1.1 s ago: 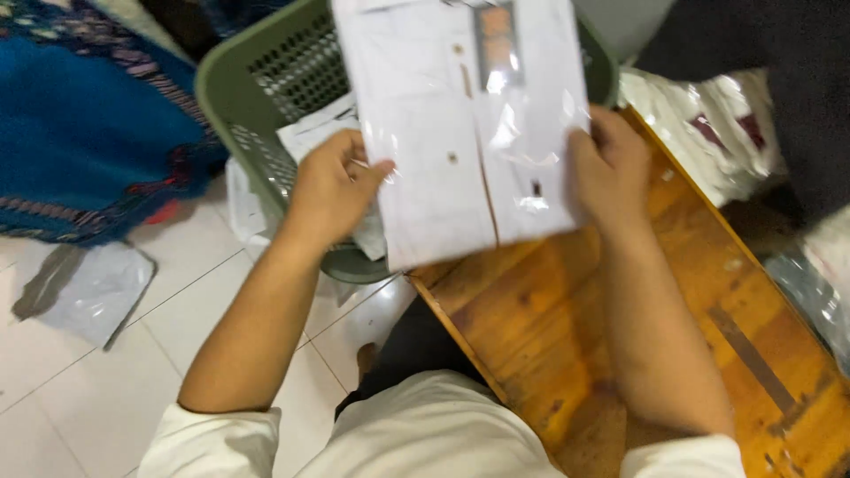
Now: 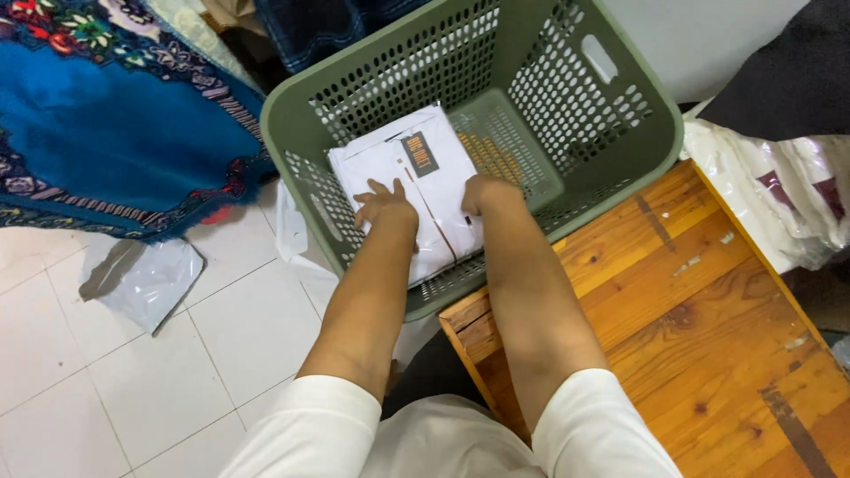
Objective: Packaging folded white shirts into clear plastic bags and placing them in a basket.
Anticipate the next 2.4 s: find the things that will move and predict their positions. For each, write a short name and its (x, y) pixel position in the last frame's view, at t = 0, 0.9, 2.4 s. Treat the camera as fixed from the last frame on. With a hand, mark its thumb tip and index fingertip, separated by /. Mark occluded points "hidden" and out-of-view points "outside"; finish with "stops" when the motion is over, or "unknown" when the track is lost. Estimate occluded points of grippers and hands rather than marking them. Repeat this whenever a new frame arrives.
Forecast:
folded white shirt in clear plastic bag: (418, 195) (445, 211) hidden
left hand: (409, 239)/(397, 183) (676, 430)/(711, 382) outside
right hand: (475, 203)/(477, 194) (673, 473)/(718, 459) outside

